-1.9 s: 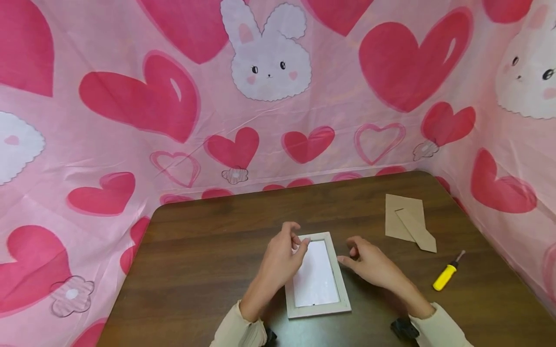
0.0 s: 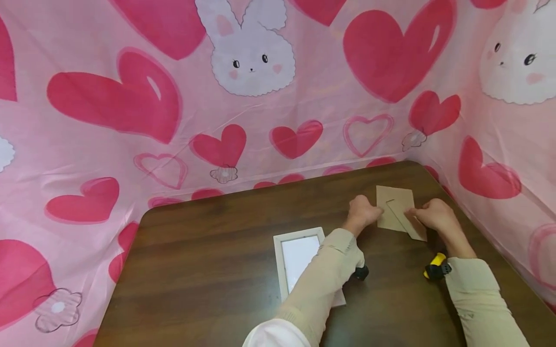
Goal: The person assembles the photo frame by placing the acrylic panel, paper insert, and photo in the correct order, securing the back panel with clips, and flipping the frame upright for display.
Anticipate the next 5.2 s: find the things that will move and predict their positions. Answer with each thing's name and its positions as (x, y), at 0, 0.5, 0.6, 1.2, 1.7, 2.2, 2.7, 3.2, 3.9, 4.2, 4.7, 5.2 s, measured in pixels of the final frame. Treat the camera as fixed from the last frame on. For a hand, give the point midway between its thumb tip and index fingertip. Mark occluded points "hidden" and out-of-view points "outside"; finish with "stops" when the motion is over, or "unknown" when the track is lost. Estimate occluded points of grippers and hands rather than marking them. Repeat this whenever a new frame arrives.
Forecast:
brown cardboard back panel with stand: (396, 209) (397, 209) (396, 209) (386, 202) (365, 202) (341, 210) (319, 229) (303, 248) (300, 262) (302, 265) stops
left hand: (380, 212) (386, 209) (385, 210) (370, 209) (350, 208) (325, 217) (301, 238) (287, 262) (284, 279) stops
right hand: (419, 218) (416, 218) (415, 220) (408, 208) (385, 208) (360, 215) (339, 234) (324, 253) (319, 269) stops

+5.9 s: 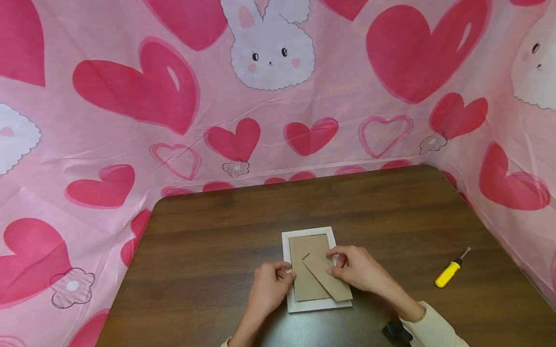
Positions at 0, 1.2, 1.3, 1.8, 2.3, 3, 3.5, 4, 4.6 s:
right hand: (326, 269) (336, 263) (336, 263) (332, 270) (335, 277) (332, 274) stops

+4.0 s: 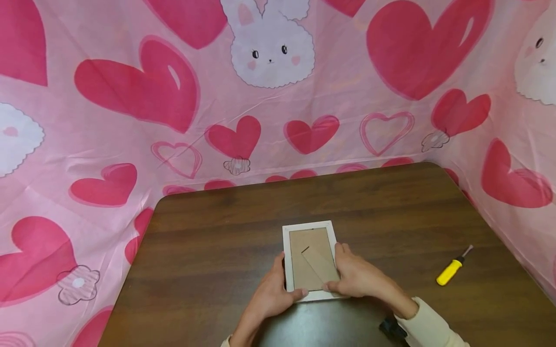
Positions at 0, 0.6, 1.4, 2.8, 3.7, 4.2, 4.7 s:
yellow-handled screwdriver: (453, 267) (453, 267) (453, 267) (453, 267) (453, 267) (452, 269) (423, 258)
right hand: (331, 268) (330, 270) (331, 265) (395, 239) (463, 256) (459, 273) unknown

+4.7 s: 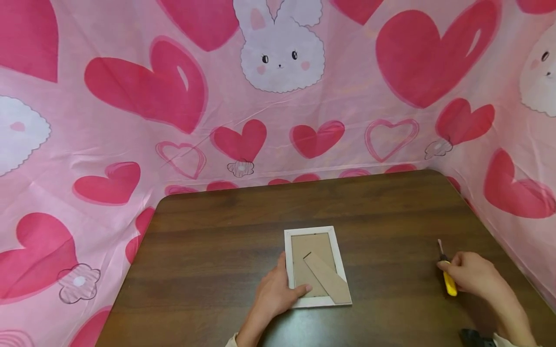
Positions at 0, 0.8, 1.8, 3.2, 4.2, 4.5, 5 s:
yellow-handled screwdriver: (426, 265) (382, 247) (338, 232) (332, 232) (341, 233) (336, 234) (341, 232)

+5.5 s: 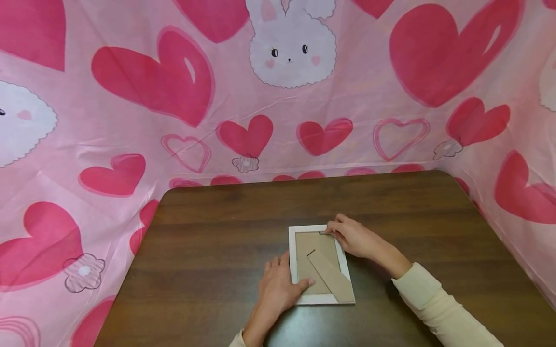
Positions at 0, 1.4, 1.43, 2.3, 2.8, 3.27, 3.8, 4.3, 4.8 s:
yellow-handled screwdriver: (339, 231) (337, 244) (336, 245) (326, 252) stops
right hand: (330, 238) (317, 251) (314, 253) (306, 262) stops

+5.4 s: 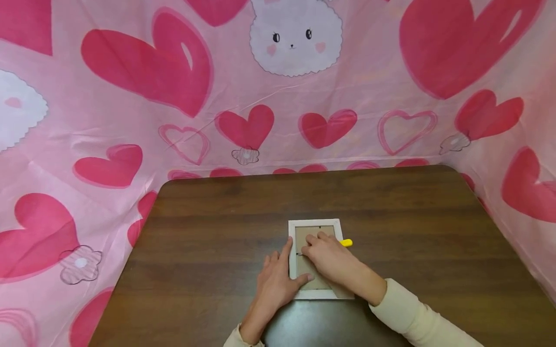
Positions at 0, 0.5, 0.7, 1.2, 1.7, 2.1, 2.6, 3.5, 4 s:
yellow-handled screwdriver: (328, 248) (330, 249) (330, 250) (330, 249) (329, 250) (331, 251) (350, 250) (358, 262) (357, 261)
right hand: (307, 261) (309, 259) (309, 259) (309, 259) (307, 263) (310, 258) (342, 255) (351, 270) (350, 267)

